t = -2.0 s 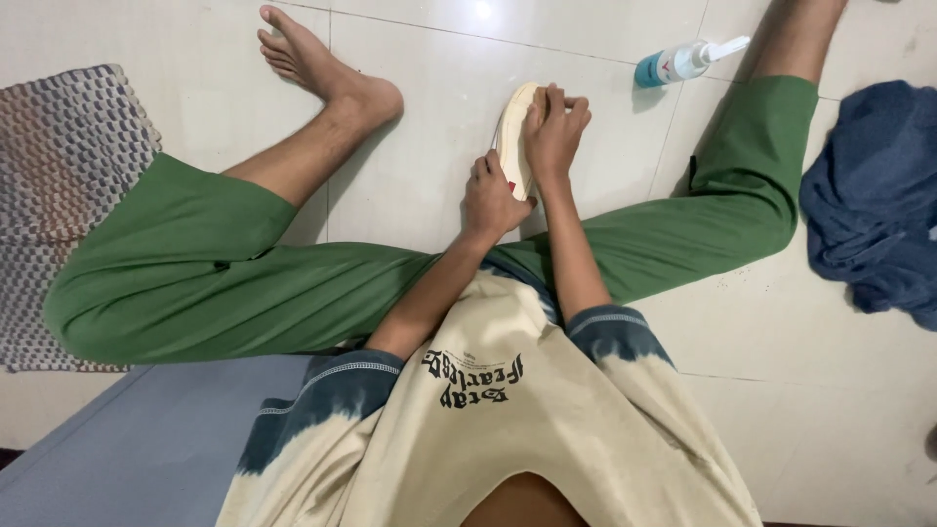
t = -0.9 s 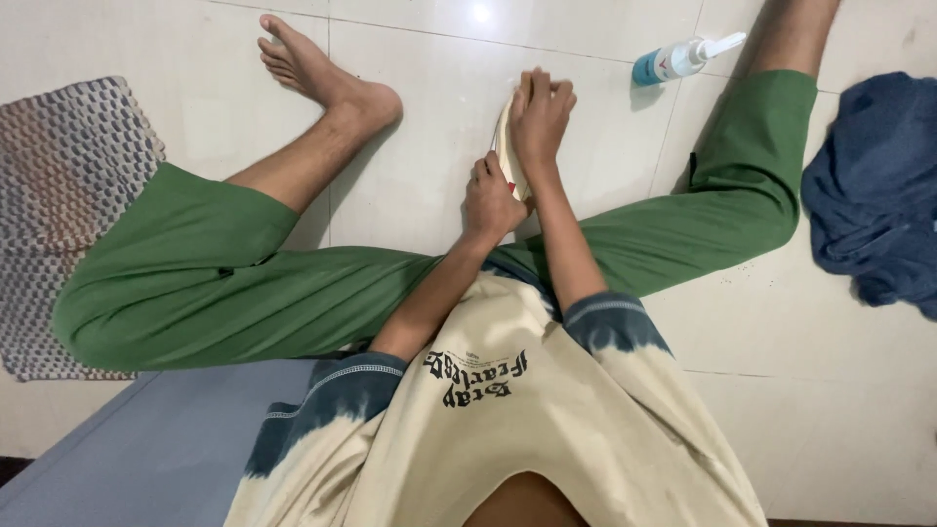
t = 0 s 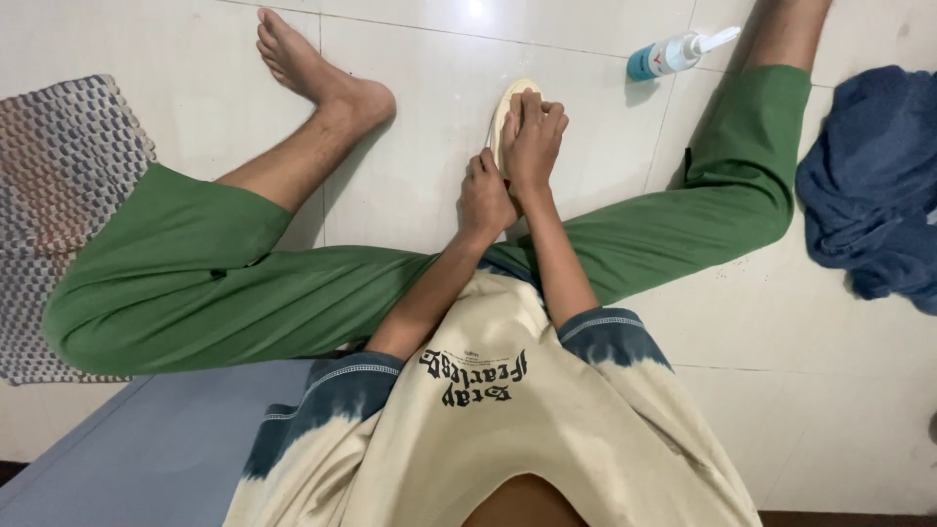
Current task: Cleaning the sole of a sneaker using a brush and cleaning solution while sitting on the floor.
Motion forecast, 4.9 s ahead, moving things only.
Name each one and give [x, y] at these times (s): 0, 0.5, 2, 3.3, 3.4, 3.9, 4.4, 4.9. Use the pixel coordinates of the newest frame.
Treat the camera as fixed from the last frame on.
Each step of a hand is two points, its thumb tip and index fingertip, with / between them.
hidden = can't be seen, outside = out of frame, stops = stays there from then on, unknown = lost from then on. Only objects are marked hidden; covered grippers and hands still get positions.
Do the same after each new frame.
small wooden scrub brush: [521, 108] [519, 85] [534, 103] [540, 96] [541, 98] [534, 92] [542, 65] [540, 99]
left hand: [512, 187]/[492, 156] [521, 188]/[491, 154] [517, 194]/[492, 154] [531, 197]/[490, 153] [529, 197]/[490, 153] [534, 193]/[489, 151] [523, 199]/[496, 151] [518, 202]/[494, 153]
right hand: [513, 114]/[526, 92] [511, 90]/[518, 70] [525, 113]/[539, 90] [533, 101]/[549, 81] [535, 101]/[552, 81] [526, 89]/[537, 78] [531, 71]/[547, 52] [528, 107]/[541, 90]

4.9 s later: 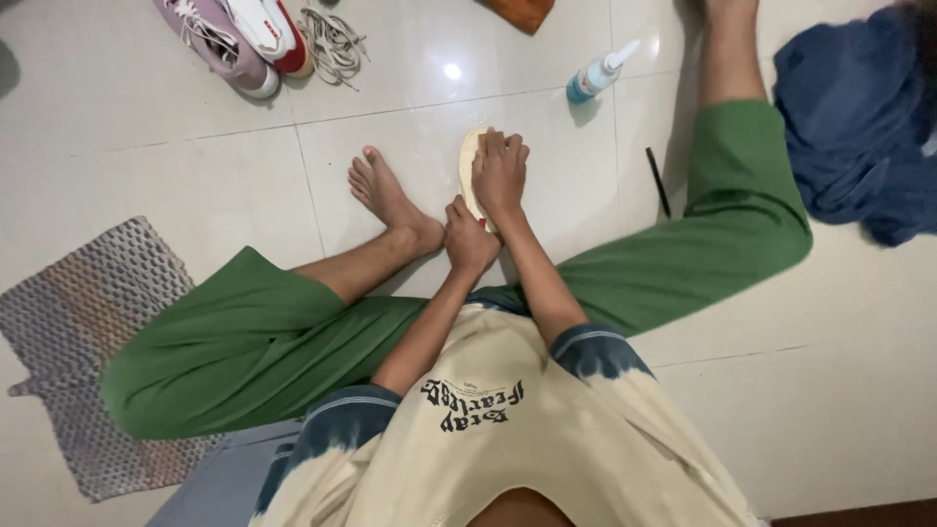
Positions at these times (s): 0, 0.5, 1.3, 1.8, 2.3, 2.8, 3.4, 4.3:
small wooden scrub brush: [489, 143] [480, 136] [479, 132] [477, 151] [471, 162] [473, 141] [473, 127] [469, 150]
left hand: [494, 235]/[461, 199] [497, 230]/[458, 202] [491, 237]/[459, 210] [485, 234]/[459, 209] [491, 220]/[468, 210] [484, 231]/[464, 208] [493, 232]/[464, 205] [476, 215]/[463, 206]
right hand: [480, 153]/[488, 136] [474, 146]/[480, 127] [472, 135]/[475, 124] [469, 162]/[477, 143] [465, 174]/[466, 155] [469, 147]/[470, 130] [467, 132]/[471, 117] [463, 160]/[466, 142]

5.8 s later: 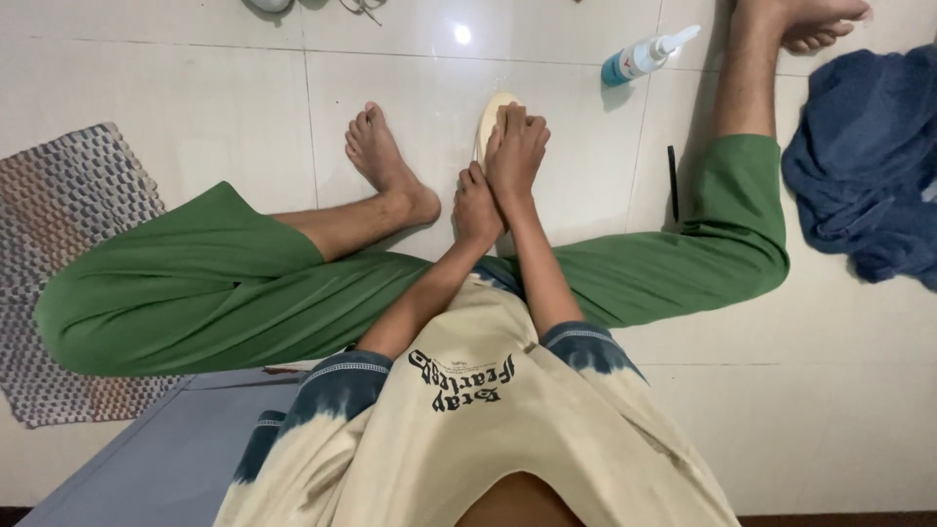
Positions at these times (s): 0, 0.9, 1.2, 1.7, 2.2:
small wooden scrub brush: [508, 119] [517, 86] [522, 118] [514, 84] [514, 99]
left hand: [496, 201]/[475, 167] [518, 205]/[477, 167] [513, 206]/[476, 167] stops
right hand: [498, 130]/[509, 110] [511, 89]/[513, 76] [513, 131]/[525, 106] [506, 96]/[514, 72] [507, 110]/[515, 85]

